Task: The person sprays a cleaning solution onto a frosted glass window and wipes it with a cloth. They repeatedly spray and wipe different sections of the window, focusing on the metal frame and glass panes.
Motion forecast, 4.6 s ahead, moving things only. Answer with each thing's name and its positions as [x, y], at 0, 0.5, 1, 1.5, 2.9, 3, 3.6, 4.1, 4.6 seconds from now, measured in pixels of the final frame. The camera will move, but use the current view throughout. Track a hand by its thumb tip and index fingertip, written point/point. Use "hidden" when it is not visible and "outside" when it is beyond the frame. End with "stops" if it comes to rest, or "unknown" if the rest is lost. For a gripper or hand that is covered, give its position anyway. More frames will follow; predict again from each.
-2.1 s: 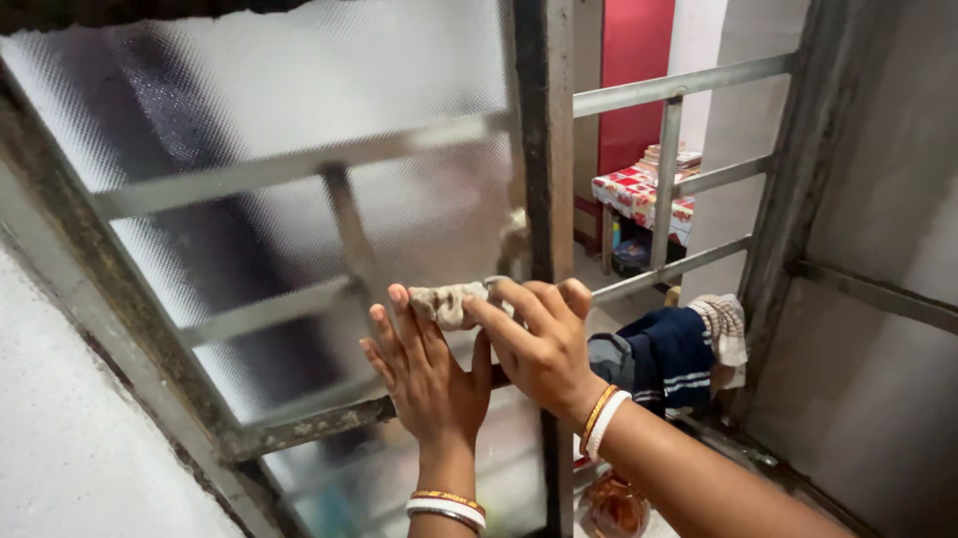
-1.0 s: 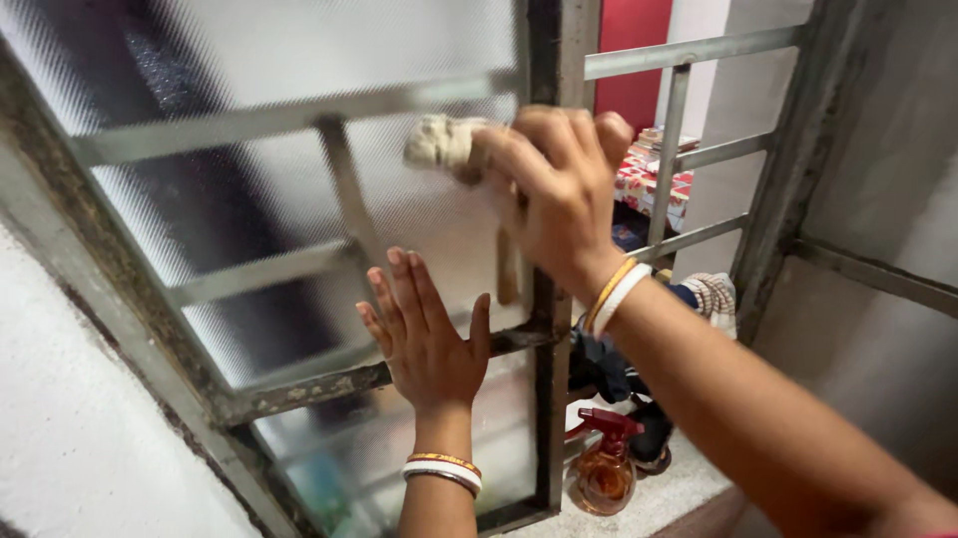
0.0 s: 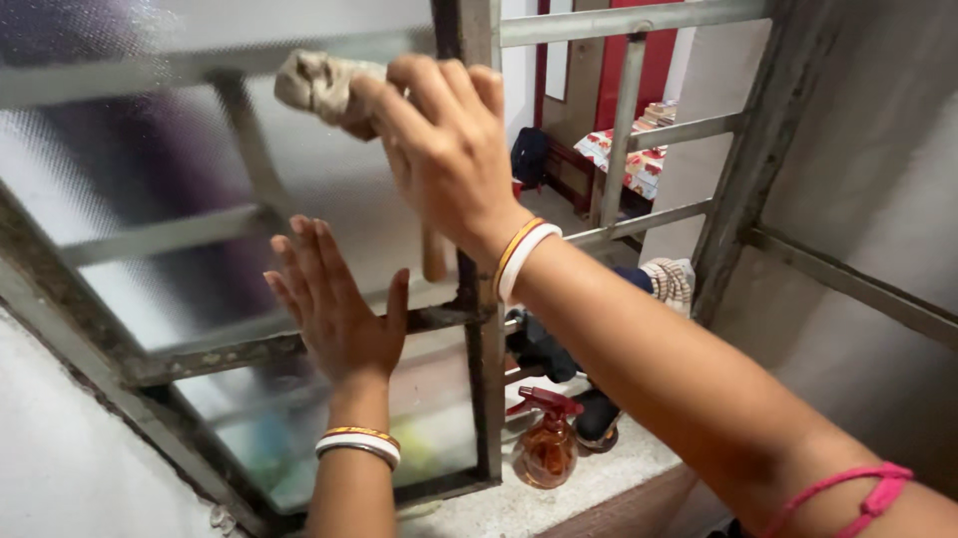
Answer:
crumpled beige cleaning cloth: [332, 88] [391, 220] [385, 83] [426, 229] [395, 131] [402, 170] [406, 227] [415, 294] [388, 158]
left hand: [403, 267]/[318, 222] [409, 254]/[371, 204] [376, 122]/[381, 52] [420, 241]/[443, 202] [364, 184]/[385, 131] [367, 220]/[390, 175] [372, 260]/[396, 231] [393, 307]/[407, 289] [353, 197]/[375, 167]
right hand: [382, 117]/[363, 78] [426, 282]/[415, 241] [495, 247]/[484, 211] [493, 253]/[495, 211] [445, 140]/[435, 105] [456, 191]/[445, 157] [446, 244]/[437, 214] [452, 308]/[440, 281] [434, 184]/[417, 153]

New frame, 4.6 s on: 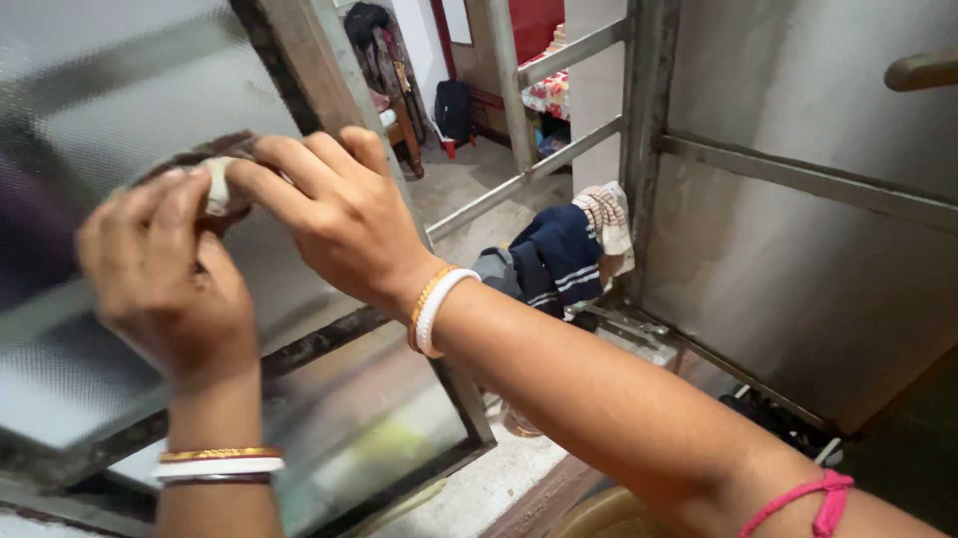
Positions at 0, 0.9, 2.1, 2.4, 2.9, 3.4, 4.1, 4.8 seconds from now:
crumpled beige cleaning cloth: [214, 182] [195, 165] [168, 145] outside [126, 79] outside outside outside
left hand: [196, 235]/[203, 196] [178, 217]/[180, 166] [142, 175]/[150, 137] outside [95, 125]/[98, 70] outside outside outside
right hand: [281, 196]/[243, 168] [260, 167]/[211, 137] [244, 161]/[188, 119] outside [208, 91]/[139, 44] [114, 10]/outside outside outside

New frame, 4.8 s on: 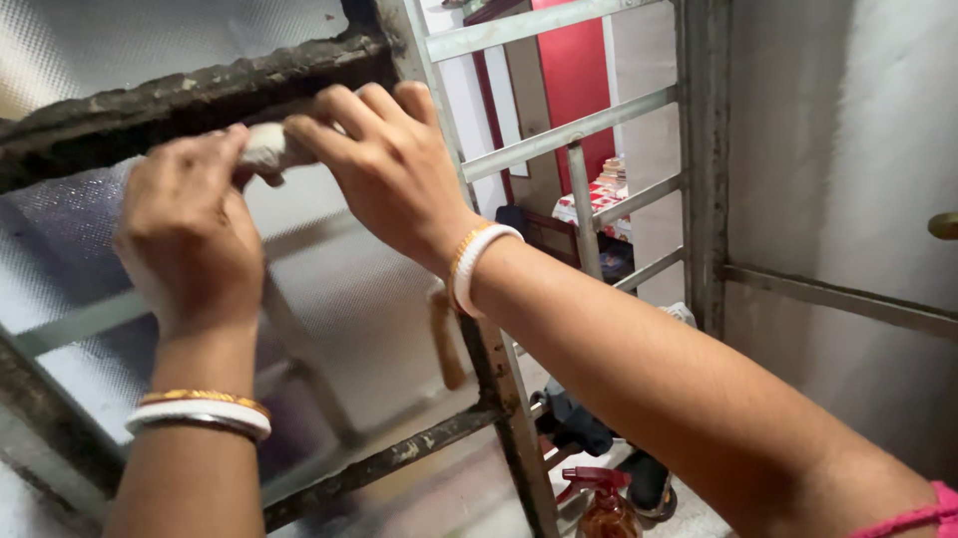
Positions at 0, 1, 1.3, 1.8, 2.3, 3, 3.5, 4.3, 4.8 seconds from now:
crumpled beige cleaning cloth: [263, 148] [241, 183] [286, 276] [235, 200] [300, 319] [311, 349] [282, 320] [292, 358] [326, 427]
left hand: [222, 175]/[243, 146] [191, 227]/[214, 187] [241, 305]/[258, 272] [182, 234]/[209, 194] [266, 347]/[279, 316] [271, 376]/[285, 345] [246, 351]/[256, 316] [259, 389]/[269, 355] [296, 458]/[304, 424]
right hand: [328, 146]/[296, 127] [308, 186]/[274, 163] [347, 281]/[312, 257] [296, 203]/[268, 183] [356, 323]/[321, 302] [364, 353]/[335, 334] [327, 322]/[308, 306] [334, 365]/[316, 349] [368, 425]/[347, 411]

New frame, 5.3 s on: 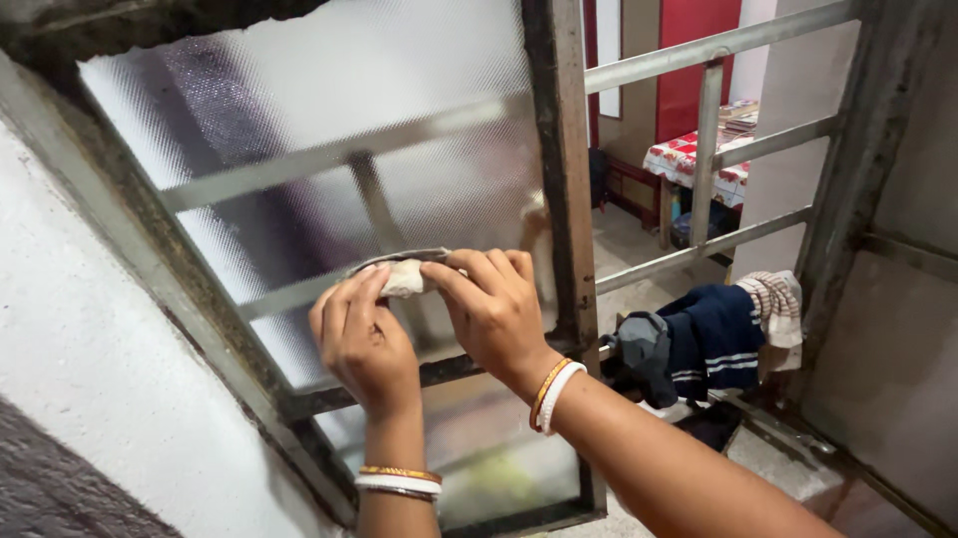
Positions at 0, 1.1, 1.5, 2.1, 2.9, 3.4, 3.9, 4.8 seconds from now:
crumpled beige cleaning cloth: [401, 276] [364, 346] [404, 342] [328, 369] [314, 350] [335, 322] [368, 307] [360, 294]
left hand: [370, 300]/[381, 271] [392, 350]/[340, 321] [445, 346]/[381, 324] [347, 363]/[280, 353] [336, 349]/[267, 333] [357, 329]/[300, 298] [404, 317]/[352, 285] [392, 308]/[350, 268]
right hand: [440, 285]/[427, 267] [517, 338]/[504, 300] stops

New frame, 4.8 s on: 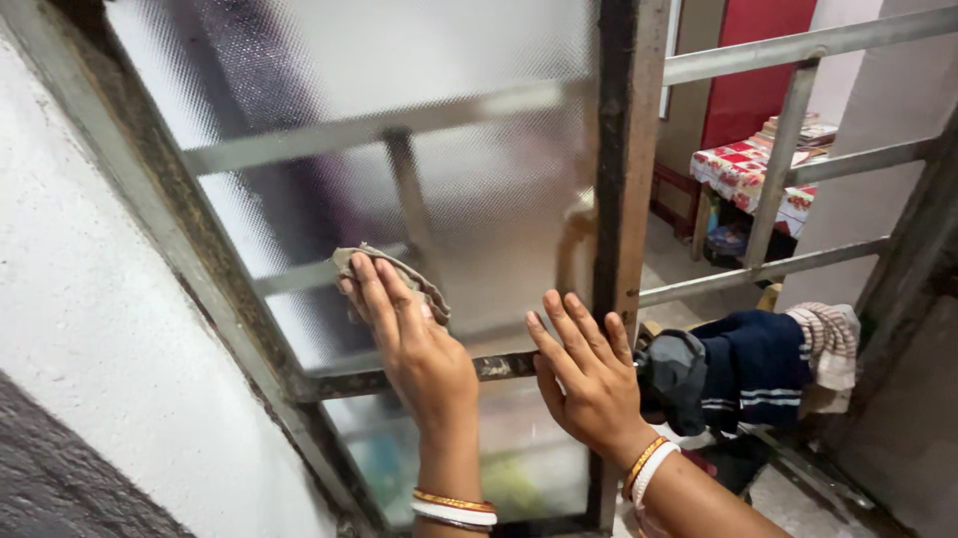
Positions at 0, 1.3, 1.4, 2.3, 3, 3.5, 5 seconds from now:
crumpled beige cleaning cloth: [388, 287] [313, 247] [363, 229] [375, 209] [350, 187] [217, 214] [195, 150]
left hand: [419, 305]/[380, 258] [339, 327]/[268, 304] [336, 329]/[264, 313] [355, 326]/[279, 313] [352, 327]/[274, 313] [354, 332]/[279, 313] [361, 326]/[281, 310]
right hand: [546, 353]/[533, 313] [366, 280]/[311, 240] [418, 259]/[364, 222] [406, 246]/[372, 196] [388, 229]/[343, 175] [261, 254]/[217, 204] [248, 187]/[201, 134]

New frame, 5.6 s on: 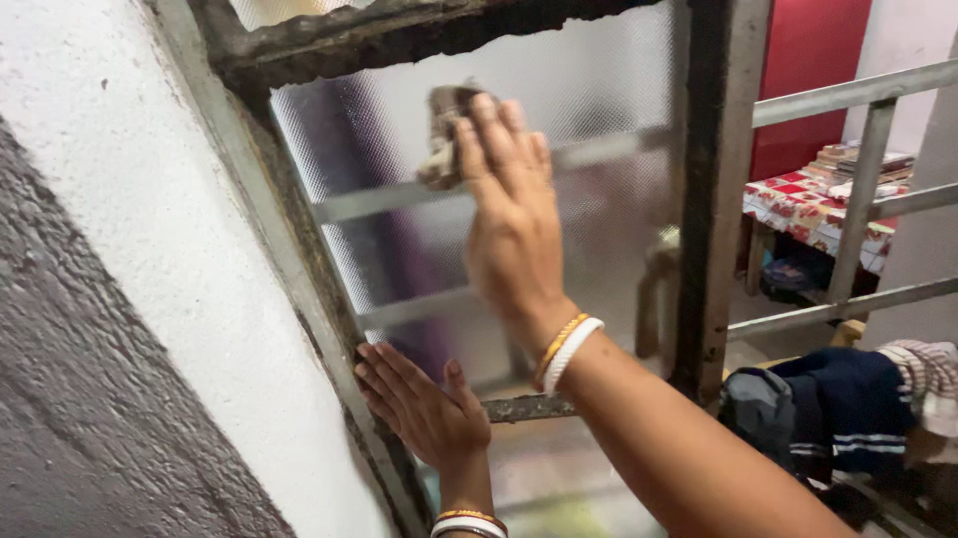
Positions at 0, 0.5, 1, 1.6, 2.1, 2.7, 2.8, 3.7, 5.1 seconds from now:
crumpled beige cleaning cloth: [455, 134] [356, 167] [329, 156] [343, 314] [371, 267] [364, 273] [363, 282] [372, 304] [449, 382]
left hand: [451, 360]/[378, 344] [447, 361]/[373, 346] [448, 362]/[375, 345] [444, 362]/[368, 349] [436, 367]/[371, 346] [435, 343]/[363, 333] [436, 340]/[356, 333] [375, 318]/[363, 297] [449, 404]/[445, 369]
right hand: [490, 182]/[462, 121] [400, 200]/[362, 149] [384, 191]/[332, 133] [379, 346]/[342, 305] [423, 292]/[368, 259] [401, 299]/[364, 267] [399, 311]/[359, 270] [405, 329]/[380, 296] [495, 400]/[465, 372]

